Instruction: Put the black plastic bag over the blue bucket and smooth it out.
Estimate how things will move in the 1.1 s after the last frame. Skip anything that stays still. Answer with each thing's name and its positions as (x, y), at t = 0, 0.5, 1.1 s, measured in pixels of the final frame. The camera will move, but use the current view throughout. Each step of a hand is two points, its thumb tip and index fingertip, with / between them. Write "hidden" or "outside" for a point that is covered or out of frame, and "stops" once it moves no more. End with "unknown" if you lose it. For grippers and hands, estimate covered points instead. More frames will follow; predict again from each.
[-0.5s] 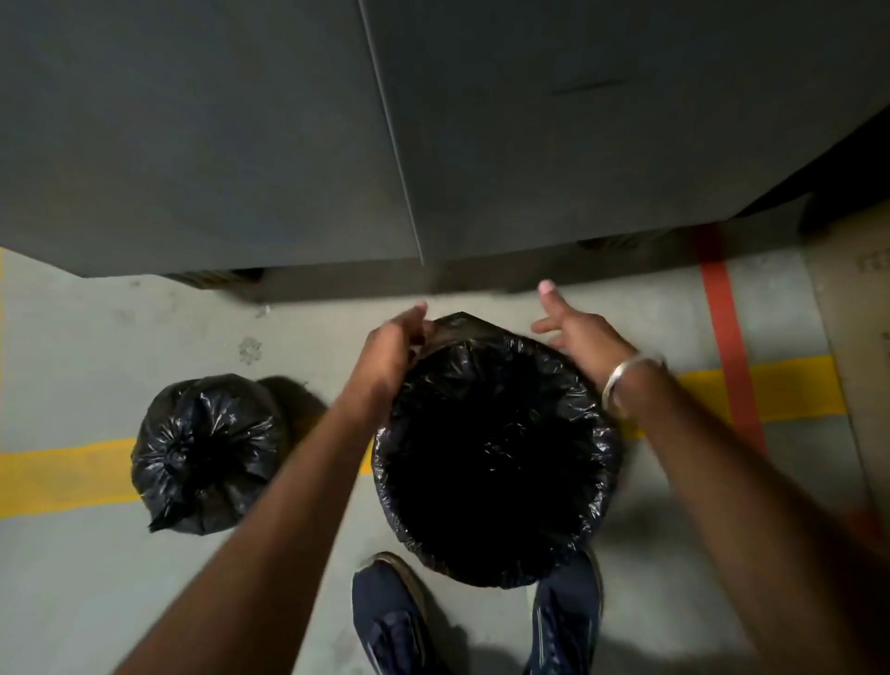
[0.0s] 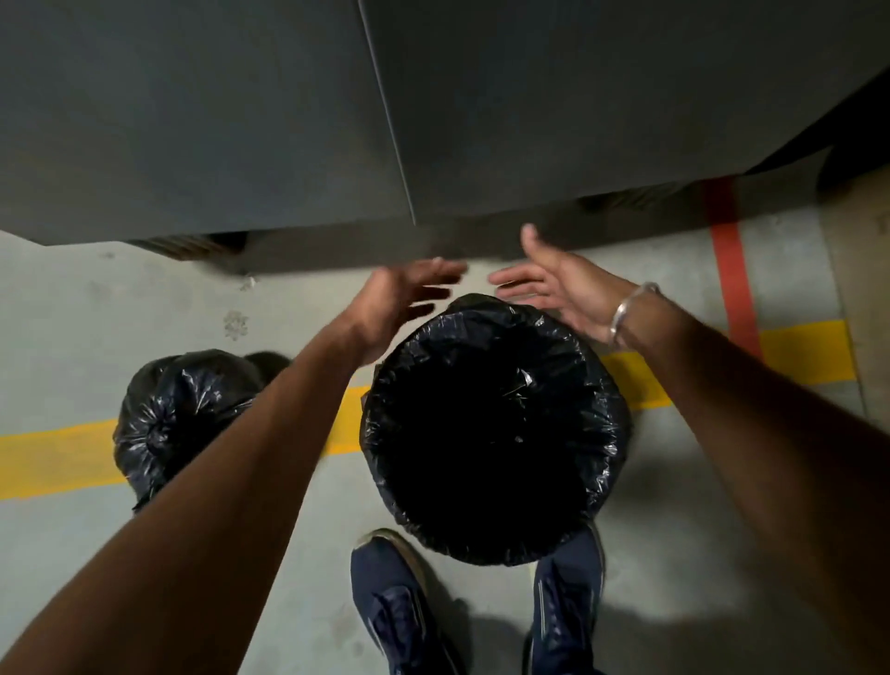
left hand: (440, 267)/(465, 281) (371, 375)/(404, 387) (369, 439)/(419, 440)
right hand: (520, 232)/(491, 291) (637, 337)/(572, 378) (653, 419)/(570, 424)

